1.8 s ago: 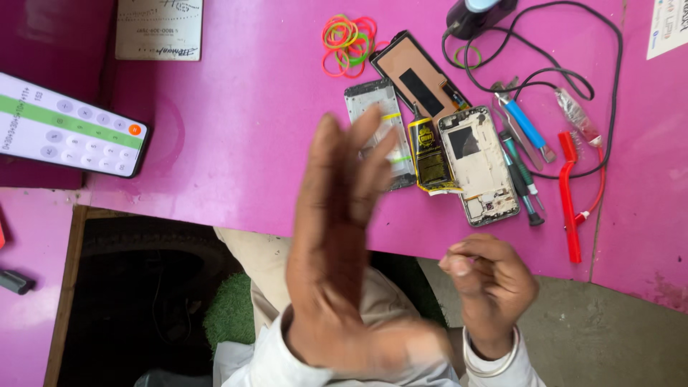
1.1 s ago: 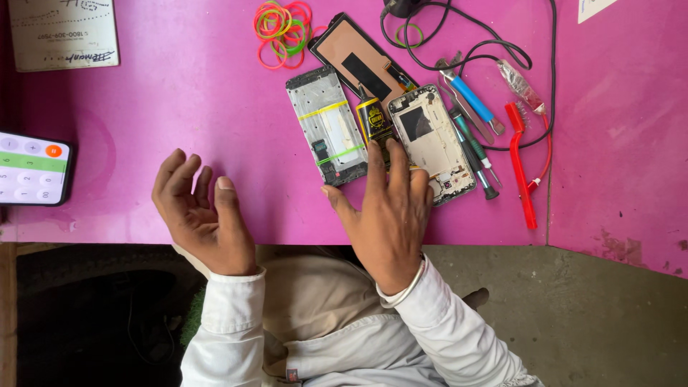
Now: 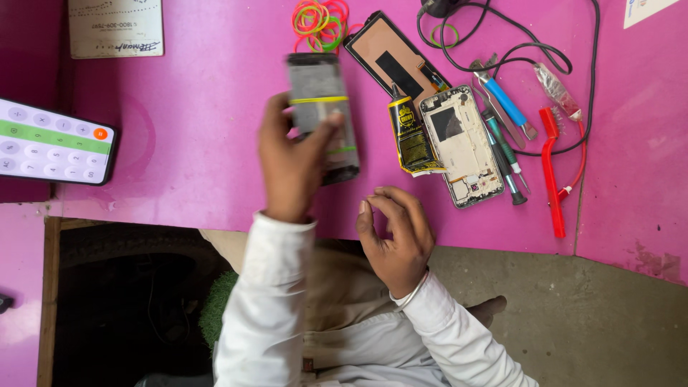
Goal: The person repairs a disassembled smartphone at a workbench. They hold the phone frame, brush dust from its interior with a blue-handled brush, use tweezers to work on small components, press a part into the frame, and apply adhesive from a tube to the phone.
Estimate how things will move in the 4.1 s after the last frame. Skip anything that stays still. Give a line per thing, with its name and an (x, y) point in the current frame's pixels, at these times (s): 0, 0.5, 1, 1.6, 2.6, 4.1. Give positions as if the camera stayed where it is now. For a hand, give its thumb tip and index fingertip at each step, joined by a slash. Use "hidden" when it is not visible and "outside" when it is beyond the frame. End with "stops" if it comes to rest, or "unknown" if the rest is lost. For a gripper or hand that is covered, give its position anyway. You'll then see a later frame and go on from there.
phone body with battery and blue circuit board: (323, 118) (267, 169) (279, 166) (282, 170) (326, 204) (306, 251)
yellow rubber band: (319, 100) (251, 154) (266, 153) (286, 159) (326, 195) (359, 217)
light green rubber band: (341, 149) (278, 198) (304, 193) (311, 201) (336, 235) (312, 292)
left hand: (335, 118)/(309, 97) (243, 167)/(289, 114) (299, 172)/(292, 146) (282, 170)/(273, 154) (328, 215)/(303, 148) (307, 259)/(308, 222)
right hand: (365, 204)/(374, 196) (358, 212)/(366, 205) (358, 211)/(366, 203) (388, 218)/(399, 211) (335, 195)/(340, 187) (381, 178)/(375, 195)

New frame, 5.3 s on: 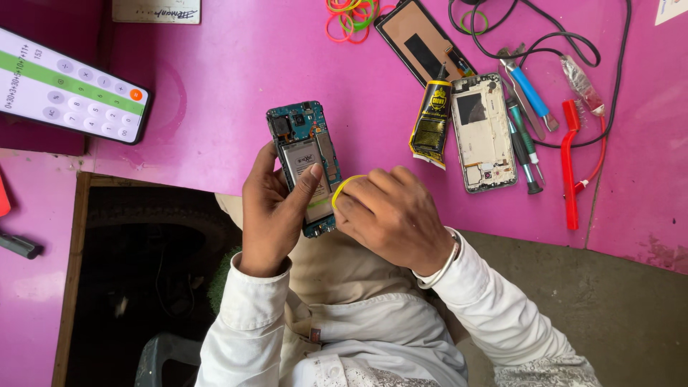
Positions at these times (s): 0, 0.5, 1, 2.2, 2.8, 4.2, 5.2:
phone body with battery and blue circuit board: (306, 169) (303, 170) (229, 152) (262, 173) (280, 170) (254, 129) (266, 68)
gold phone back housing with white interior: (484, 133) (484, 133) (484, 133) hidden (480, 129) (347, 164) (358, 164)
yellow rubber band: (344, 188) (350, 191) (334, 232) hidden hidden hidden hidden
light green rubber band: (318, 201) (321, 205) (332, 255) (347, 51) stops
left hand: (316, 167)/(305, 141) (305, 169)/(296, 142) (227, 154)/(207, 137) (259, 174)/(241, 152) (281, 172)/(263, 148) (252, 133)/(226, 103) (370, 207)/(357, 131)
right hand: (342, 208)/(347, 203) (352, 214)/(355, 203) (334, 242)/(330, 239) (448, 4)/(462, 27) (449, 166)/(506, 125) (411, 202)/(427, 188) (533, 105)/(540, 87)

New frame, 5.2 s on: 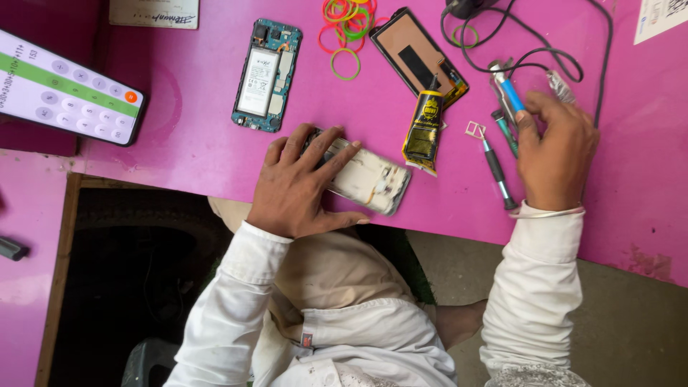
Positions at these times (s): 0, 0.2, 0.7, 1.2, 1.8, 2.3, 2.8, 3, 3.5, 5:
gold phone back housing with white interior: (355, 172) (346, 174) (341, 179) (339, 182) (339, 184) (335, 181) stops
blue-handled pry tool: (513, 98) (538, 95) (545, 137) (411, 199) (341, 206) (355, 190) (363, 185) (352, 191) (377, 176) (393, 153)
left hand: (366, 214)/(354, 140) (360, 207)/(340, 145) (350, 210)/(322, 150) (344, 218)/(309, 162) (335, 219)/(304, 174) (335, 217)/(303, 172) stops
right hand: (523, 119)/(530, 102) (545, 115)/(561, 88) (557, 140)/(581, 131) (407, 199)/(422, 189) (347, 205)/(350, 178) (351, 191)/(359, 173) (348, 189)/(355, 170) (356, 181)/(363, 166) (365, 177)/(369, 160) (382, 152)/(388, 145)

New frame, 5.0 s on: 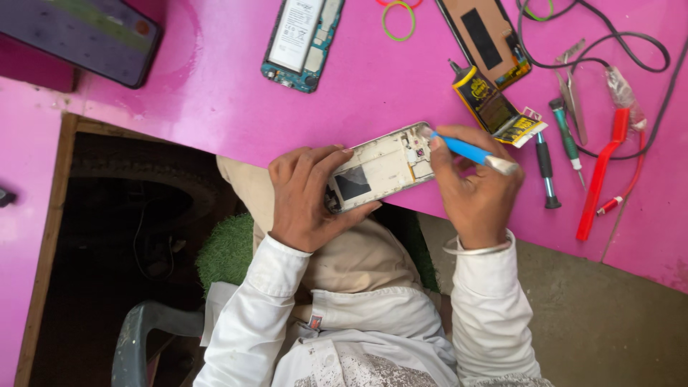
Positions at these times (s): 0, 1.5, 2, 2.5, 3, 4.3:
blue-handled pry tool: (468, 151) (480, 201) (447, 179) (462, 164) (474, 167) (476, 207)
right hand: (438, 144)/(447, 136) (448, 183)/(458, 173) (429, 170)/(438, 152) (437, 155)/(443, 143) (444, 156)/(445, 147) (449, 188)/(453, 178)

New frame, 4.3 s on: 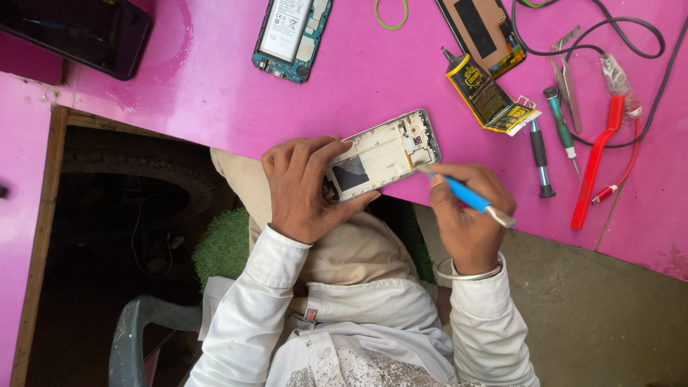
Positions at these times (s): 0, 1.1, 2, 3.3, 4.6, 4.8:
gold phone back housing with white interior: (380, 157) (373, 151) (365, 135) (366, 96) (379, 115) (378, 148)
blue-handled pry tool: (464, 195) (421, 210) (482, 193) (482, 195) (440, 190) (475, 177)
left hand: (375, 197)/(343, 142) (359, 193)/(330, 152) (328, 177)/(332, 144) (337, 138)/(339, 111) (384, 170)/(352, 133) (355, 163)/(307, 114)
right hand: (438, 176)/(441, 166) (397, 195)/(397, 172) (472, 171)/(484, 157) (467, 172)/(481, 158) (411, 186)/(433, 172) (445, 172)/(464, 160)

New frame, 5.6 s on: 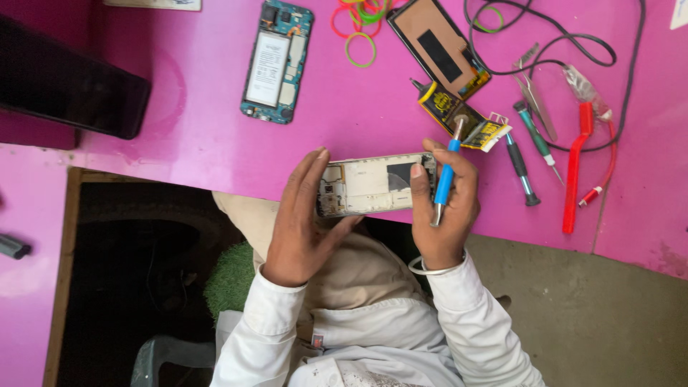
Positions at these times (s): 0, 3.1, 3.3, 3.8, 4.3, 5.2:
gold phone back housing with white interior: (376, 185) (374, 201) (391, 202) (372, 197) (356, 222) (341, 220)
blue-handled pry tool: (447, 172) (444, 208) (469, 199) (446, 183) (423, 219) (412, 215)
left hand: (354, 220)/(323, 152) (362, 226)/(332, 175) (373, 235)/(341, 182) (371, 238)/(322, 181) (371, 258)/(305, 214) (351, 255)/(281, 208)
right hand: (418, 171)/(439, 153) (418, 209)/(443, 184) (434, 200)/(458, 179) (412, 185)/(434, 162) (408, 201)/(415, 177) (391, 201)/(401, 184)

